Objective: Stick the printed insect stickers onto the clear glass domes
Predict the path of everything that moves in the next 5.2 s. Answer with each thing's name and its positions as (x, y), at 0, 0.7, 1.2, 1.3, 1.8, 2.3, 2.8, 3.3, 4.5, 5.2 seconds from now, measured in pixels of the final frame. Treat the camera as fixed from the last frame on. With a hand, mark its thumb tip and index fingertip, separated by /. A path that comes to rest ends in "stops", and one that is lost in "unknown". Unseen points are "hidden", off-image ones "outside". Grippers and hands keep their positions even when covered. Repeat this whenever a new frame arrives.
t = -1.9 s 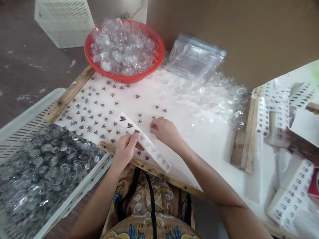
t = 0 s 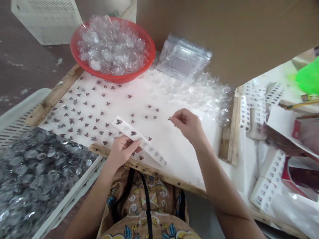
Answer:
nearly empty white sticker strip: (140, 140) (141, 140) (132, 135) (133, 133) (140, 141) stops
small insect sticker: (169, 119) (165, 125) stops
glass dome with insect sticker: hidden hidden hidden hidden hidden (201, 133) (203, 133) (202, 132) (165, 147) (165, 147)
right hand: (169, 119)/(172, 121) (168, 125)/(164, 123) (133, 131)/(131, 132) (138, 130)/(137, 134) (203, 128)/(206, 132) (201, 132)/(206, 131) (203, 131)/(206, 134) (202, 131)/(204, 133) (183, 135)/(188, 132) (198, 140)/(195, 139)

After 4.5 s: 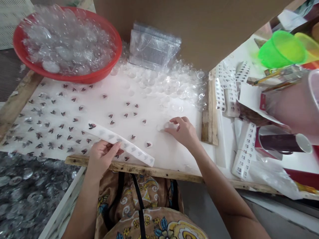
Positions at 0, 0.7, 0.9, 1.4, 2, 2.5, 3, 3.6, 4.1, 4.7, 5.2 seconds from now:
nearly empty white sticker strip: (120, 142) (120, 142) (122, 142) (121, 142) (121, 142) (126, 144) (124, 150) (121, 144) (121, 143) (76, 198) (118, 148)
left hand: (121, 145)/(121, 147) (120, 145)/(120, 146) (121, 144)/(121, 146) (120, 144)/(121, 146) (121, 144)/(122, 146) (124, 143)/(121, 149) (122, 146)/(118, 149) (120, 144)/(120, 147) (121, 144)/(120, 147) (91, 147)/(92, 156) (100, 137)/(98, 138)
right hand: (166, 129)/(170, 124) (180, 130)/(177, 130) (178, 130)/(179, 127) (162, 117)/(159, 115) (175, 116)/(173, 115) (114, 135)/(114, 124) (95, 127)/(93, 129) (162, 127)/(165, 129) (160, 128)/(160, 130) (143, 129)/(140, 125) (139, 151)/(128, 146)

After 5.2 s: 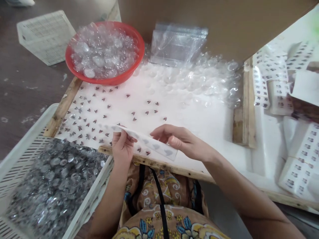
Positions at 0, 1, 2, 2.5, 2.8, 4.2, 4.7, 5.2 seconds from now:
nearly empty white sticker strip: (142, 140) (141, 147) (132, 138) (130, 135) (132, 135) (157, 178) (190, 156) outside
full insect sticker strip: hidden hidden hidden hidden hidden (157, 213) (168, 136) (184, 139)
left hand: (126, 130)/(124, 131) (143, 147)/(139, 147) (135, 136)/(134, 140) (137, 135)/(136, 137) (136, 134)/(135, 139) (161, 191)/(151, 179) (181, 146)/(172, 143) (191, 143)/(182, 139)
right hand: (163, 142)/(152, 138) (178, 131)/(175, 130) (161, 154)/(158, 150) (187, 114)/(191, 117) (183, 114)/(185, 116) (159, 153)/(155, 155) (189, 152)/(189, 155) outside

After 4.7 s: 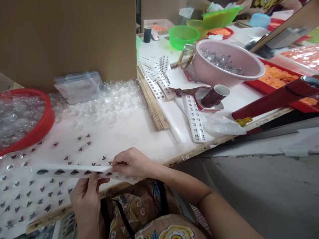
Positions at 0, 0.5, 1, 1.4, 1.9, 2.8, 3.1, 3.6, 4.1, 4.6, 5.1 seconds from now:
nearly empty white sticker strip: (115, 174) (177, 104) (170, 114) (172, 121) (171, 128) stops
full insect sticker strip: (82, 172) (104, 163) (102, 167) (99, 168) (88, 171) (57, 185) (55, 184) (61, 178) stops
glass dome with insect sticker: hidden hidden hidden hidden hidden hidden hidden (113, 141) (119, 140) (114, 146) (109, 153)
left hand: (97, 173)/(96, 173) (108, 164)/(107, 163) (106, 167)/(105, 166) (102, 168)/(101, 167) (89, 171)/(91, 171) (69, 179)/(73, 179) (82, 172)/(86, 172) (81, 171)/(85, 172) (82, 170)/(86, 171) stops
right hand: (111, 171)/(113, 174) (187, 116)/(185, 116) (173, 125)/(176, 120) (173, 126)/(176, 121) (171, 128)/(170, 125) (105, 165)/(104, 164) (102, 156)/(101, 157) (115, 135)/(118, 135) (119, 139)/(121, 139) (98, 156)/(97, 155) (114, 139)/(119, 139)

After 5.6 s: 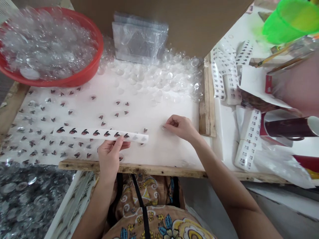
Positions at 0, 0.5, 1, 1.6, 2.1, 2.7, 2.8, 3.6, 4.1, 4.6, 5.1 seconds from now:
full insect sticker strip: (101, 134) (103, 134) (104, 132) (107, 133) (107, 133) (106, 135) (106, 135) (82, 152) (94, 142) (98, 140) (99, 138)
left hand: (123, 137)/(124, 138) (124, 137)/(125, 140) (124, 137)/(128, 142) (122, 137)/(125, 142) (122, 137)/(124, 142) (119, 139)/(123, 143) (119, 140)/(123, 142) (100, 148)/(107, 147) (106, 143)/(112, 142) (111, 141)/(116, 140) (112, 140)/(117, 137)
right hand: (165, 126)/(168, 128) (157, 120)/(152, 120) (138, 139)/(137, 143) (174, 134)/(178, 137) (172, 134)/(175, 136) (157, 140)/(160, 116) (146, 139)/(146, 117) (41, 148)/(36, 132) (131, 92)/(130, 85) (158, 107)/(152, 105) (166, 108)/(159, 105)

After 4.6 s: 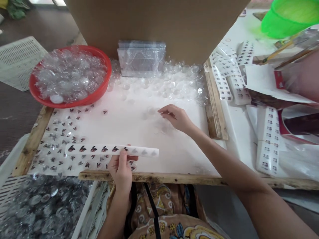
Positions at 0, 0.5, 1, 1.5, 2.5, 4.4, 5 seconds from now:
right hand: (164, 115)/(159, 113) (172, 115)/(165, 113) (163, 134)/(158, 132) (172, 132)/(168, 130) (153, 136)/(149, 133) (127, 150)/(120, 147) (139, 157)/(135, 156)

